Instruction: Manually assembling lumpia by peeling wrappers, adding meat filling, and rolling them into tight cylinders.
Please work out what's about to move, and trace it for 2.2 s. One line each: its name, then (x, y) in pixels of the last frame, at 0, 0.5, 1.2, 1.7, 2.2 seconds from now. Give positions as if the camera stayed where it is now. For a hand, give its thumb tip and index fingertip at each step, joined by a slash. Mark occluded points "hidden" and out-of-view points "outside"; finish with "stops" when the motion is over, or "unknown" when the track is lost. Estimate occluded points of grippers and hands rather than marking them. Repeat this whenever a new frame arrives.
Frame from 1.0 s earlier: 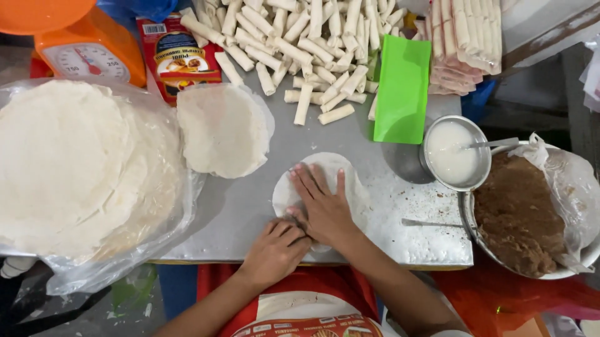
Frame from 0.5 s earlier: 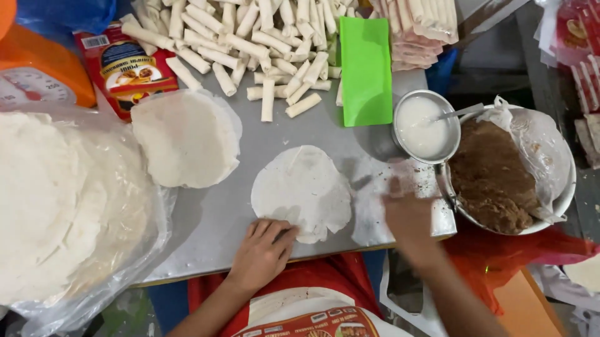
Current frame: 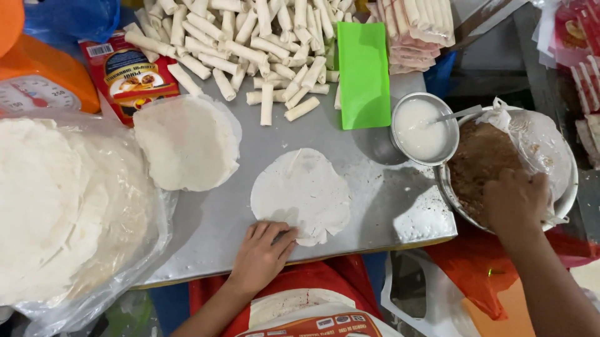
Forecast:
round white lumpia wrapper: (300, 196) (300, 197) (299, 196) (308, 179) (295, 181)
metal filling knife: (451, 191) (481, 184) (315, 210) (365, 203) (411, 197)
left hand: (294, 240)/(296, 231) (290, 241)/(295, 234) (286, 239)/(293, 237) (288, 171)/(285, 162) (292, 212)/(301, 206)
right hand: (506, 209)/(505, 210) (510, 192)/(492, 181) (359, 212)/(332, 212) (486, 195)/(483, 194) (309, 216)/(304, 208)

